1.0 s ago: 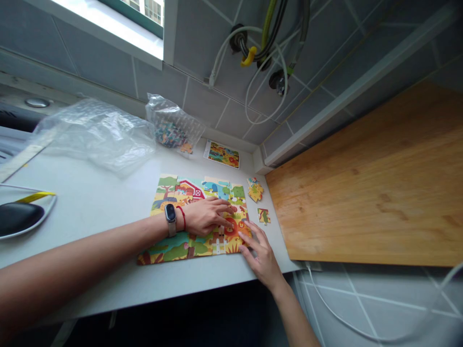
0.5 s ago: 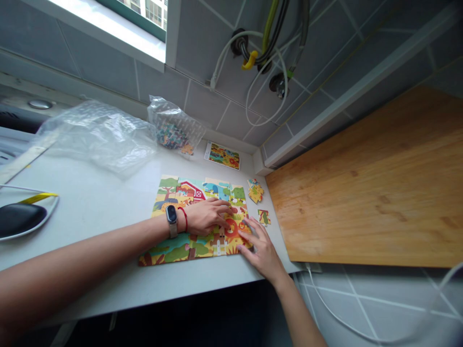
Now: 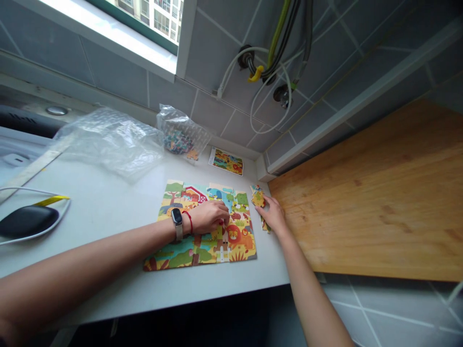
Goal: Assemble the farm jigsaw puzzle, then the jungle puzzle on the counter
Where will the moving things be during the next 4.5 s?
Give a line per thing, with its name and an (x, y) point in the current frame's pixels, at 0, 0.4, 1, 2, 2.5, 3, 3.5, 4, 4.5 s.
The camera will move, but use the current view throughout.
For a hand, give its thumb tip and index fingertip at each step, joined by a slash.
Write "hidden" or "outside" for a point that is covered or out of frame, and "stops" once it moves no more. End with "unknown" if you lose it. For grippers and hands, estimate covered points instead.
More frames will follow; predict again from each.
yellow-green jigsaw piece: (258, 200) (260, 202) (230, 230) (236, 235) (219, 250) (216, 253) (219, 253) (221, 254) (230, 253)
left hand: (215, 219)/(223, 227) (213, 215)/(223, 222) (214, 214)/(226, 222) (228, 218)/(226, 219) (201, 265)/(211, 239) (202, 266)/(212, 240) (201, 264)/(211, 240) (201, 264)/(211, 242) (203, 262)/(216, 253)
right hand: (256, 206)/(260, 196) (263, 204)/(264, 199) (236, 225)/(234, 219) (239, 234)/(237, 226) (224, 257)/(220, 246) (220, 261)/(219, 247) (215, 264)/(216, 254) (222, 261)/(216, 254) (230, 258)/(229, 241)

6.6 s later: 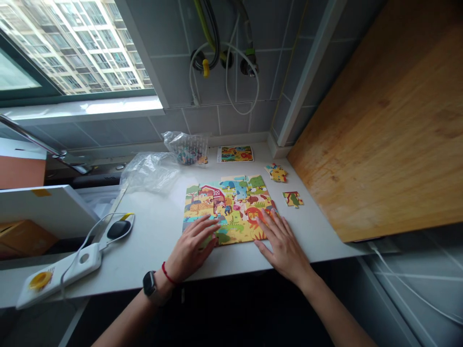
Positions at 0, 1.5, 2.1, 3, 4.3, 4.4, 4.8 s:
left hand: (213, 239)/(222, 228) (207, 245)/(211, 233) (207, 245)/(211, 233) (208, 245)/(211, 233) (208, 246)/(215, 238) (208, 246)/(215, 238) (207, 247)/(212, 232)
right hand: (257, 241)/(255, 219) (229, 244)/(221, 228) (228, 244)/(217, 233) (227, 220)/(222, 206) (222, 216)/(216, 206) (227, 215)/(223, 204) (257, 242)/(256, 223)

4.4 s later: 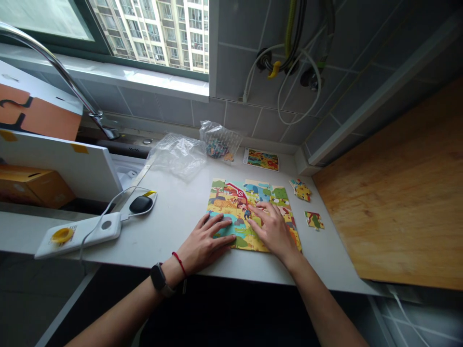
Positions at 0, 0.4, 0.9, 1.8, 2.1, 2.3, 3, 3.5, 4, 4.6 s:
left hand: (226, 244)/(235, 238) (225, 245)/(232, 231) (224, 240)/(227, 218) (212, 240)/(214, 218) (211, 241)/(210, 220) (210, 240)/(209, 222) (207, 239)/(208, 215) stops
right hand: (251, 219)/(248, 207) (277, 254)/(277, 235) (275, 253)/(276, 235) (283, 252)/(289, 234) (291, 253)/(296, 237) (297, 256)/(298, 238) (302, 254)/(301, 237) (297, 192)/(303, 182) (310, 193)/(308, 184) (300, 192)/(301, 184)

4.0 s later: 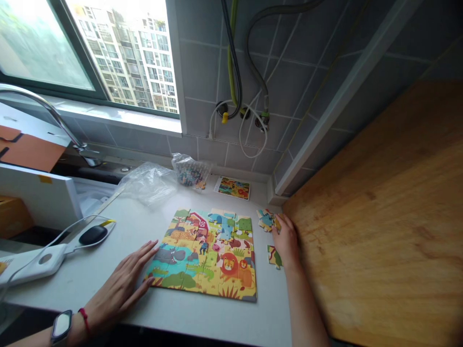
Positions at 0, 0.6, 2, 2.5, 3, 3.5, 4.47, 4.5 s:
blue elephant jigsaw piece: (265, 221) (265, 220) (225, 232) (219, 225) stops
left hand: (149, 276)/(158, 248) (150, 276)/(158, 248) (203, 245)/(209, 224) (206, 233)/(208, 225) (206, 239)/(211, 233) (204, 244)/(213, 237) stops
right hand: (274, 224)/(274, 214) (263, 223)/(267, 214) (220, 235)/(226, 226) (214, 226)/(221, 220) (218, 223)/(216, 219) (226, 227)/(222, 218) stops

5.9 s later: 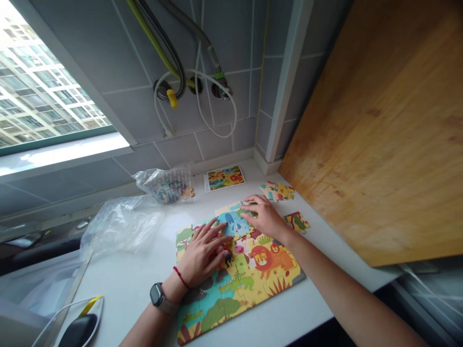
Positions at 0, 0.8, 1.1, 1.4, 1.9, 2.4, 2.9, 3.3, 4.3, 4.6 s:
left hand: (224, 249)/(231, 240) (219, 247)/(226, 244) (216, 246)/(224, 242) (197, 243)/(205, 237) (186, 242)/(192, 231) (208, 260)/(213, 247) (213, 264)/(218, 257) (216, 272)/(221, 260) (217, 264)/(223, 250) (245, 246)/(245, 235)
right hand: (244, 211)/(238, 207) (273, 202)/(265, 188) (269, 203)/(264, 190) (266, 201)/(262, 189) (241, 234)/(233, 217) (238, 242)/(230, 223) (238, 242)/(230, 231) (239, 231)/(231, 224) (260, 219)/(252, 219) (269, 234)/(262, 235)

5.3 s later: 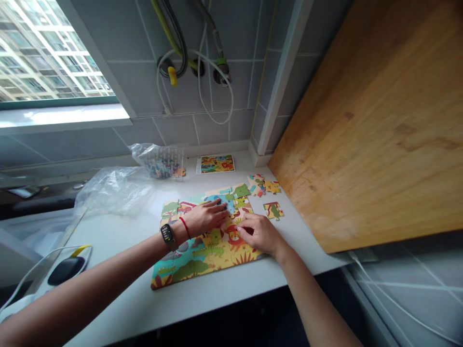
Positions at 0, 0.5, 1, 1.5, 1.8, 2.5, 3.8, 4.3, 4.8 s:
left hand: (224, 220)/(229, 215) (225, 221)/(228, 215) (225, 223)/(230, 218) (224, 227)/(231, 217) (225, 231)/(231, 216) (204, 211)/(213, 198) (201, 239)/(208, 230) (197, 233)/(204, 226) (187, 224)/(196, 222)
right hand: (239, 227)/(241, 238) (239, 228)/(242, 239) (240, 226)/(243, 236) (241, 218)/(234, 217) (239, 224)/(234, 226) (238, 224)/(231, 225) (261, 195)/(258, 194) (258, 194)/(256, 182) (258, 195)/(262, 186)

